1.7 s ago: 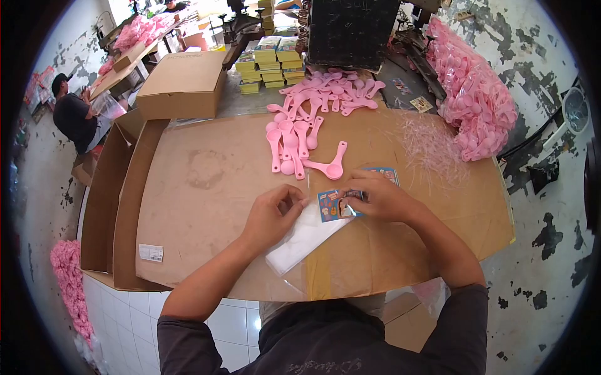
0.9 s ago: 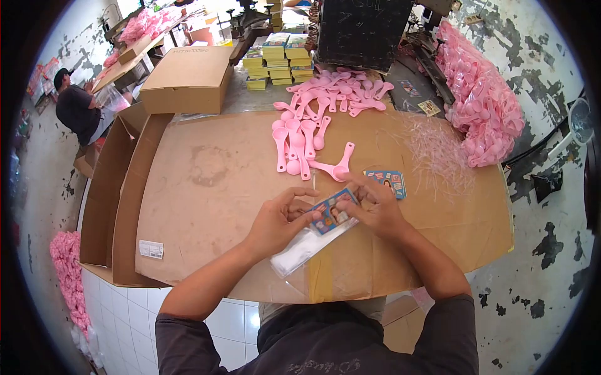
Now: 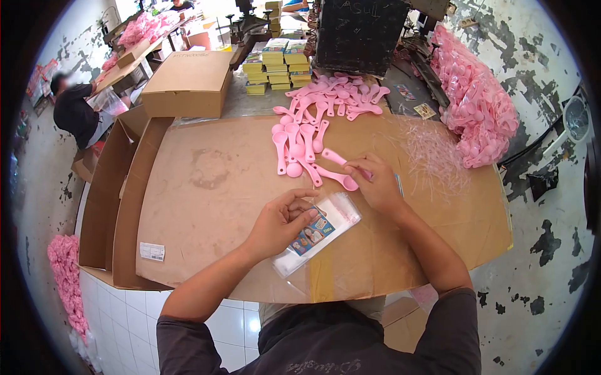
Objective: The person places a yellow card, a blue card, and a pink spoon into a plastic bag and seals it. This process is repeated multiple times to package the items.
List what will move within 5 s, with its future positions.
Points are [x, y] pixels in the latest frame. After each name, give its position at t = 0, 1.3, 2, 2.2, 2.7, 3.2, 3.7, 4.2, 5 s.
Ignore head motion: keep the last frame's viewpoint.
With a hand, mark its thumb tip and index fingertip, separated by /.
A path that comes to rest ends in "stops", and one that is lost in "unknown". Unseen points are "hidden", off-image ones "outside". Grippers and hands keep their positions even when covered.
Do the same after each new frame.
blue picture card with yellow back: [312, 233] [310, 239] [340, 231] [342, 235] [321, 249] [318, 238] [314, 230] [318, 225] [325, 222]
clear plastic bag: [310, 236] [308, 240] [328, 228] [332, 230] [319, 243] [317, 233] [314, 225] [318, 220] [325, 222]
pink plastic spoon: [344, 162] [307, 242] [339, 241] hidden hidden hidden hidden hidden hidden
left hand: [315, 214]/[317, 195] [314, 213]/[322, 203] [327, 229]/[333, 200] [324, 222]/[332, 204] [316, 219]/[317, 195] [308, 214]/[313, 190] [303, 201]/[305, 179] [302, 199]/[306, 182] [312, 208]/[317, 199]
right hand: [350, 173]/[346, 162] [346, 198]/[330, 184] [348, 213]/[345, 200] [343, 217]/[336, 201] [329, 211]/[329, 194] [418, 185]/[414, 190] [446, 166]/[444, 148] [333, 215]/[328, 200] [340, 207]/[334, 198]

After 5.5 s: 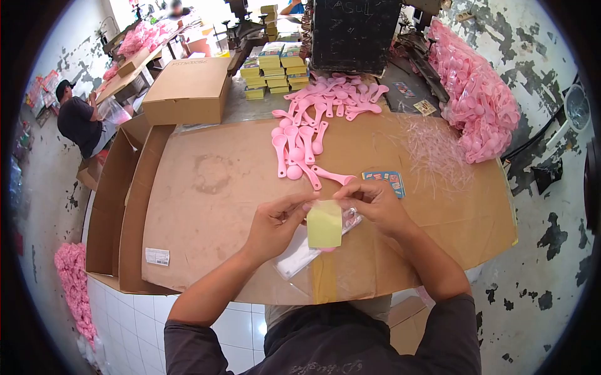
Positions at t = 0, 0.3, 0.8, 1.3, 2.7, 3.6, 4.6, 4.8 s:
blue picture card with yellow back: [325, 224] [325, 226] [328, 224] [321, 208] hidden hidden hidden hidden
clear plastic bag: [325, 224] [325, 226] [328, 224] [321, 209] hidden hidden hidden hidden
blue picture card with yellow back: [385, 183] [385, 183] [385, 183] [385, 183] [383, 181] [359, 210] [351, 190] [342, 212]
left hand: [308, 206]/[317, 194] [303, 207]/[314, 199] [309, 210]/[317, 199] [312, 210]/[316, 197] outside [318, 211]/[316, 201] [316, 204]/[317, 190] [323, 217]/[325, 194]
right hand: [341, 202]/[335, 197] [346, 202]/[337, 200] [342, 203]/[333, 188] [340, 211]/[330, 193] [391, 183]/[392, 167] [370, 198]/[365, 195] [365, 186]/[364, 168] [351, 204]/[347, 184]

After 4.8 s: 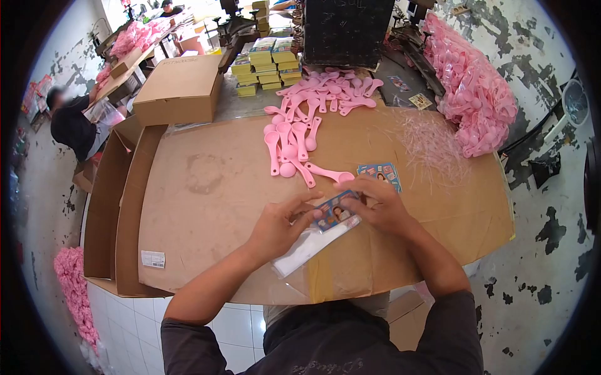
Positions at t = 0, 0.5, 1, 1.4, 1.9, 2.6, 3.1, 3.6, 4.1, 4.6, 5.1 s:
blue picture card with yellow back: [336, 210] [310, 231] [309, 229] [311, 235] [308, 240] [289, 269] [301, 254] [313, 238] [309, 248] [306, 233] [312, 232]
clear plastic bag: [310, 234] [308, 230] [308, 230] [310, 235] [308, 240] [298, 254] [307, 224] [316, 226] [312, 239] [309, 226] [314, 225]
pink plastic spoon: [332, 174] [327, 173] [341, 170] [328, 186] [323, 201] [286, 267] hidden hidden hidden hidden hidden
left hand: [317, 216]/[319, 192] [314, 216]/[314, 188] [314, 214]/[315, 189] [316, 212]/[320, 197] [313, 208]/[316, 204] [314, 240]/[333, 212] [317, 224]/[322, 196] [306, 211]/[313, 197] [313, 220]/[307, 186] [303, 204]/[307, 184] [303, 200]/[308, 186]
right hand: [345, 202]/[341, 181] [333, 184]/[329, 176] [338, 172]/[341, 131] [332, 186]/[338, 148] [339, 181]/[338, 167] [319, 242]/[309, 229] [330, 206]/[324, 195] [327, 193]/[323, 176] [317, 204]/[315, 189] [437, 140]/[432, 137] [356, 210]/[350, 190]

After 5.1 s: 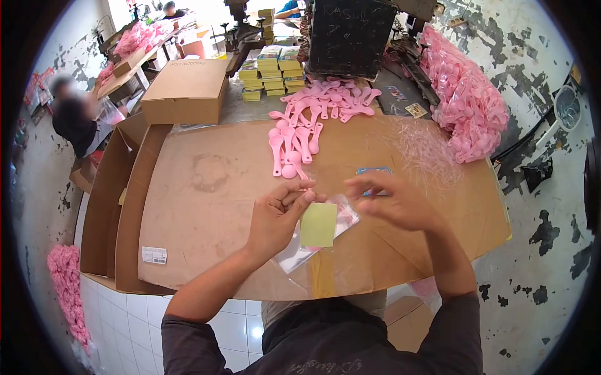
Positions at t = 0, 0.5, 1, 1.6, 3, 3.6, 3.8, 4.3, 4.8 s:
blue picture card with yellow back: [318, 224] [328, 212] [331, 218] [328, 211] hidden hidden hidden hidden hidden
clear plastic bag: [318, 220] [328, 213] [331, 218] [328, 212] hidden hidden hidden hidden hidden
blue picture card with yellow back: [375, 178] [375, 178] [375, 178] [375, 178] [371, 172] [354, 176] [354, 176] [335, 200] [302, 214]
clear plastic bag: hidden hidden hidden hidden [315, 232] [313, 216] [315, 216] [312, 228] [304, 216]
left hand: [310, 195]/[314, 183] [311, 197]/[317, 189] [310, 204]/[318, 194] [307, 198]/[314, 187] [314, 207]/[311, 203] [314, 203]/[311, 188] [317, 206]/[313, 190] [320, 213]/[321, 195] [305, 195]/[306, 181]
right hand: [359, 205]/[353, 187] [340, 193]/[334, 188] [349, 194]/[341, 192] [340, 206]/[331, 188] [375, 173]/[374, 169] [358, 174]/[355, 163] [360, 174]/[358, 161] [340, 191]/[337, 177] [320, 169]/[311, 156]

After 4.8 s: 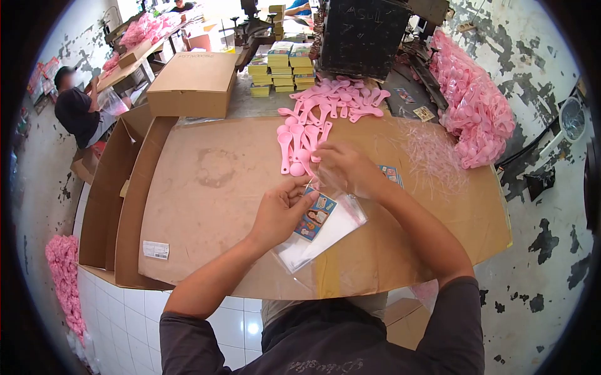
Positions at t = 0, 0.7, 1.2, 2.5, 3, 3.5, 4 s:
blue picture card with yellow back: [314, 214] [315, 216] [317, 223] [349, 222] [329, 247] [330, 234] [336, 225]
clear plastic bag: [313, 216] [312, 220] [313, 225] [335, 222] [329, 240] [330, 228] [333, 223]
pink plastic spoon: hidden [358, 181] [355, 188] hidden [320, 267] [324, 258] [327, 249]
left hand: [315, 195]/[316, 180] [316, 194]/[318, 182] [321, 202]/[324, 196] [333, 219]/[340, 193] [325, 216]/[326, 189] [324, 208]/[329, 187] [321, 197]/[327, 183]
right hand: [330, 169]/[321, 155] [383, 171]/[383, 169] [381, 175]/[379, 175] [350, 194]/[348, 186] [334, 203]/[332, 190] [448, 154]/[446, 156] [418, 157]/[409, 150]

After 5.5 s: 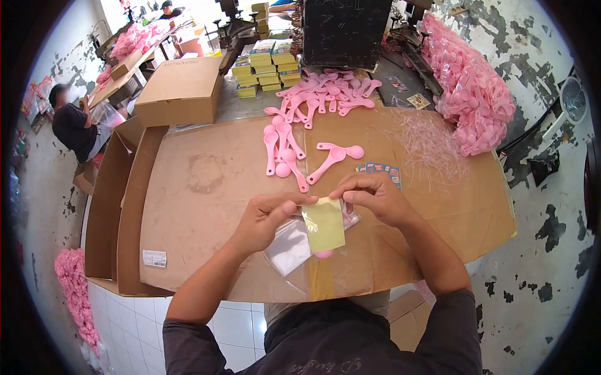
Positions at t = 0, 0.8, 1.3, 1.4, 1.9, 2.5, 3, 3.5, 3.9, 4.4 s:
blue picture card with yellow back: [324, 225] [313, 204] [133, 201] stops
clear plastic bag: [324, 226] [313, 207] [131, 199] stops
pink plastic spoon: [323, 253] [322, 233] [149, 195] [123, 187] stops
blue picture card with yellow back: [380, 173] [380, 173] [377, 179] [378, 177] [349, 212] [341, 211] [340, 205] [310, 215] [300, 227] [298, 226]
clear plastic bag: hidden hidden [311, 235] [311, 235] [311, 232] [301, 219] [303, 232] [300, 233] stops
pink plastic spoon: [328, 163] [328, 163] [328, 163] [328, 163] [328, 163] [328, 163] [328, 163] [328, 163] [318, 173] [333, 171]
left hand: [300, 209]/[311, 198] [303, 207]/[308, 192] [253, 169]/[255, 158] [305, 205]/[301, 193] [308, 210]/[305, 203] [298, 197]/[296, 186] [316, 215]/[314, 188] [313, 214]/[311, 185] [311, 210]/[314, 194] [311, 209]/[314, 193]
right hand: [343, 202]/[334, 195] [338, 202]/[327, 186] [388, 176]/[385, 160] [388, 175]/[386, 162] [360, 207]/[354, 201] [343, 205]/[336, 194] [347, 199]/[337, 184] [335, 204]/[332, 198] [324, 176]/[316, 165] [331, 163]/[335, 129]

